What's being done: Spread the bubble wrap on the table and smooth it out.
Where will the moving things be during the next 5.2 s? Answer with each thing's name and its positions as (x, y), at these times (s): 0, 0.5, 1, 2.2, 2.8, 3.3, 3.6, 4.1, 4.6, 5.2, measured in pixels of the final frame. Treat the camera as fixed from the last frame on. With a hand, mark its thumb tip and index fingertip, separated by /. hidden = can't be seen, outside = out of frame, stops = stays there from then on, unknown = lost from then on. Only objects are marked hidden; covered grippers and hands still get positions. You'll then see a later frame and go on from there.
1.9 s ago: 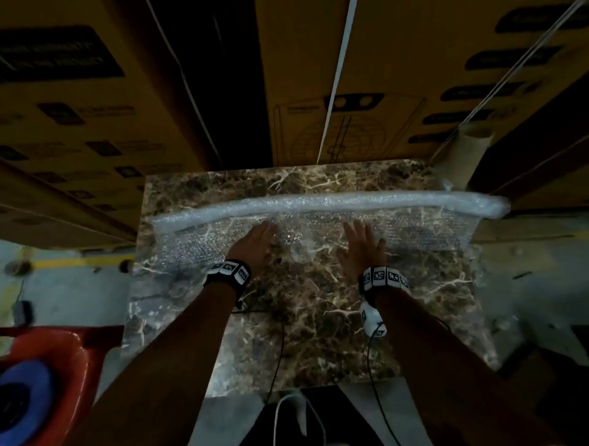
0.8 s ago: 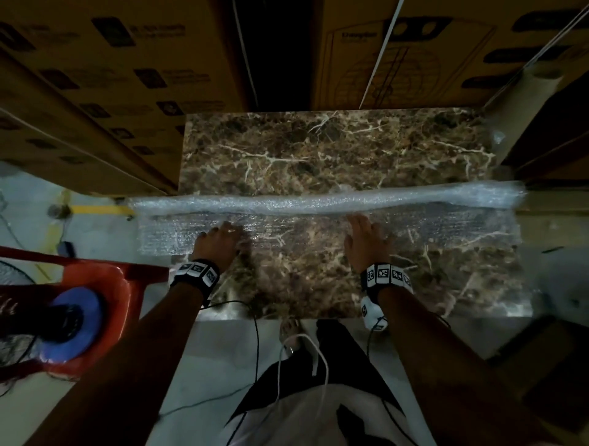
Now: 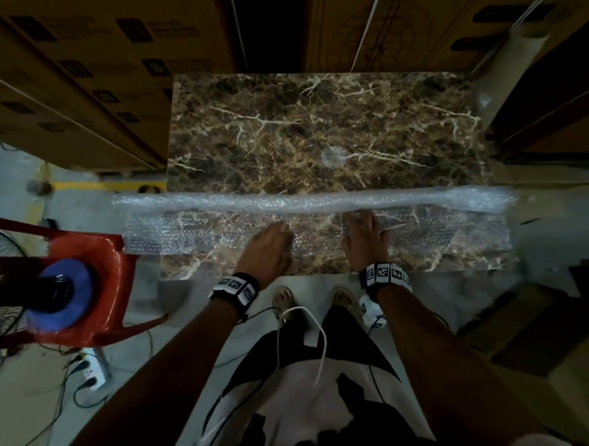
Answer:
large partly rolled bubble wrap sheet: (315, 223) (315, 223) (318, 212) (331, 206) (345, 210) (341, 209) (332, 214) (321, 208) stops
left hand: (287, 253)/(290, 233) (343, 235)/(344, 221) (345, 236)/(345, 213) (343, 231)/(310, 182) (317, 212)/(297, 169) (249, 209)/(252, 186) (232, 214)/(235, 201) (218, 209)/(226, 203) (208, 200)/(215, 201) (192, 215)/(194, 187)
right hand: (348, 239)/(350, 219) (354, 227)/(355, 211) (347, 192)/(353, 174) (386, 201)/(394, 167) (413, 203)/(425, 180) (289, 206)/(268, 183) (260, 196)/(247, 183) (265, 172)/(263, 164) (238, 177)/(225, 162) (223, 182)/(216, 155)

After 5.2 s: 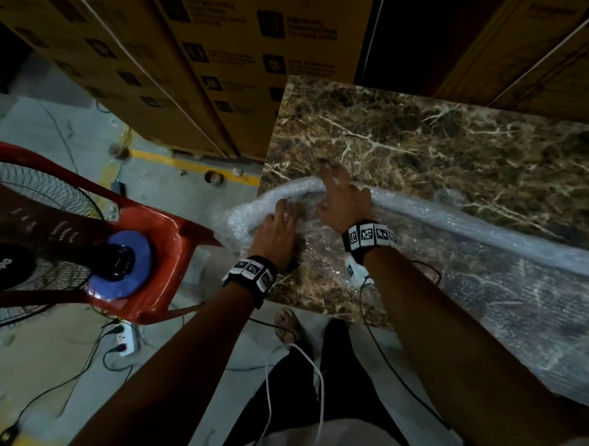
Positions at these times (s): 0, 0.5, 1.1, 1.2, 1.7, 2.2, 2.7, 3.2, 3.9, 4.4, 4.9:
large partly rolled bubble wrap sheet: (437, 262) (430, 257) (422, 247) (423, 246) (423, 234) (427, 238) (414, 253) (386, 249) (380, 239) (378, 242) (377, 243)
left hand: (283, 232)/(291, 203) (297, 269)/(288, 203) (301, 255)/(291, 225) (297, 233)/(291, 212) (309, 236)/(276, 179) (332, 225)/(309, 169) (347, 237)/(337, 181) (417, 293)/(429, 226) (497, 243)/(488, 203) (509, 285)/(491, 221) (538, 287)/(518, 223)
right hand: (322, 204)/(322, 173) (328, 186)/(327, 166) (318, 178)/(297, 146) (318, 180)/(303, 154) (326, 164)/(309, 144) (340, 171)/(335, 149) (400, 191)/(394, 181) (467, 206)/(475, 192) (519, 204)/(522, 178) (561, 194)/(552, 178) (550, 227)/(559, 207)

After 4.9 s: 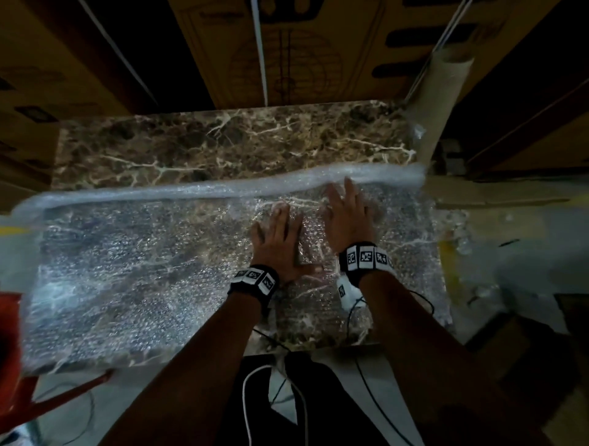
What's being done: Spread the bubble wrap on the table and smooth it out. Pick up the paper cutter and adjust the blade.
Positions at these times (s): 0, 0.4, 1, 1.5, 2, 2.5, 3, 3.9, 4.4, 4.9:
small bubble wrap piece: hidden hidden hidden hidden outside outside outside outside outside (542, 317)
left hand: (324, 268)/(299, 211) (320, 252)/(294, 209) (300, 268)/(276, 235) (307, 302)/(292, 261) (480, 387)/(467, 319) outside outside outside outside (511, 294)/(495, 315)
right hand: (327, 207)/(331, 186) (330, 217)/(341, 192) (330, 261)/(354, 232) (360, 301)/(392, 265) (498, 393)/(553, 370) outside outside outside outside outside/(587, 337)

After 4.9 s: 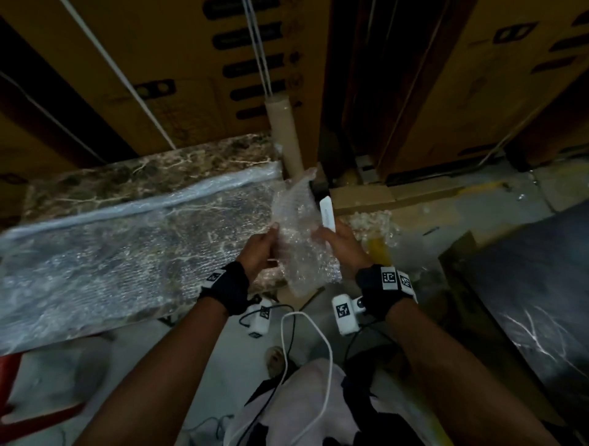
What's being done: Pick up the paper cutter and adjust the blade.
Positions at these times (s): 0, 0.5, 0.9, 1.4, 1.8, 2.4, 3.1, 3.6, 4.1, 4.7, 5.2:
small bubble wrap piece: (304, 235) (258, 245) (247, 212) (253, 212) (250, 215) (240, 203) (254, 206) (258, 217) (233, 222) (234, 224) (226, 226)
white paper cutter: (328, 217) (300, 220) (283, 191) (281, 173) (268, 166) (271, 152) (256, 163) (261, 187) (269, 181) (292, 200) (281, 207)
left hand: (276, 221)/(285, 241) (233, 232)/(236, 236) (231, 218)/(212, 181) (237, 183)/(227, 170) (220, 187)/(225, 183) (203, 200)/(197, 213) (233, 205)/(241, 221) (230, 214)/(240, 229) (212, 230)/(210, 231) (186, 222)/(188, 213) (171, 226)/(176, 222)
right hand: (312, 228)/(312, 235) (282, 212)/(295, 232) (258, 198)/(267, 199) (262, 178)/(267, 184) (247, 159)/(256, 176) (253, 155)/(259, 164) (234, 162)/(239, 169) (243, 190)/(243, 196) (252, 183)/(246, 186) (277, 196)/(278, 207) (263, 215)/(272, 222)

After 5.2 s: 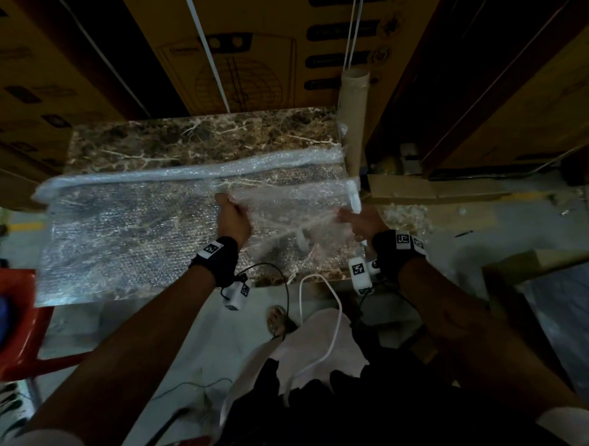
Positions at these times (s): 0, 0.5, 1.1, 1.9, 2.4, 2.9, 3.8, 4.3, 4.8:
small bubble wrap piece: (293, 213) (297, 224) (295, 219) (305, 221) (308, 218) (306, 218) (309, 219) (302, 215) (302, 215)
white paper cutter: (355, 201) (353, 206) (328, 171) (318, 160) (325, 164) (328, 174) (334, 196) (351, 207) (348, 203)
left hand: (237, 205)/(244, 202) (246, 219)/(242, 203) (277, 258)/(242, 239) (325, 263)/(274, 262) (336, 248)/(288, 263) (342, 253)/(296, 265) (345, 229)/(321, 227) (339, 198)/(343, 200) (339, 197)/(340, 196)
right hand: (337, 208)/(342, 216) (340, 229)/(349, 215) (332, 178)/(324, 173) (320, 176)/(317, 172) (326, 170)/(324, 167) (335, 174)/(330, 168) (344, 202)/(336, 200) (363, 213)/(346, 212) (351, 202)/(347, 210)

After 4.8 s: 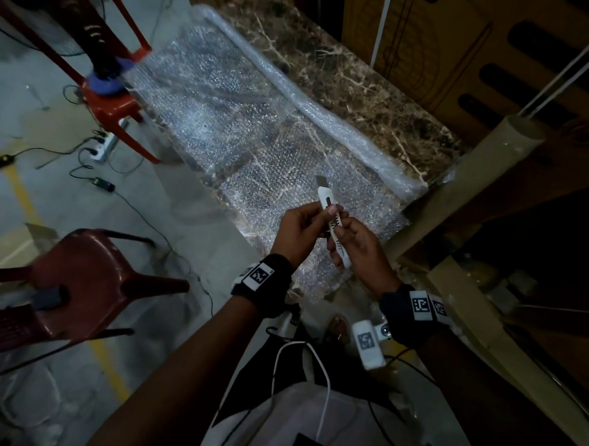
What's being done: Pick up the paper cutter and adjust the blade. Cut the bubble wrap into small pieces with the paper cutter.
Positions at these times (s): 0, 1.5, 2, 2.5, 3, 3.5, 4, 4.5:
white paper cutter: (334, 224) (356, 210) (356, 213) (360, 215) (368, 188) (360, 166) (354, 161) (350, 159)
left hand: (331, 209)/(337, 211) (348, 186)/(361, 191) (348, 192)/(359, 196) (352, 196)/(362, 197) (338, 200)/(333, 186) (344, 178)/(329, 158) (329, 169)/(330, 150) (327, 149)/(334, 137)
right hand: (336, 225)/(327, 230) (360, 209)/(347, 208) (361, 214)/(349, 210) (363, 213)/(355, 220) (368, 192)/(364, 188) (360, 171)/(358, 167) (361, 169)/(360, 166) (357, 166)/(355, 161)

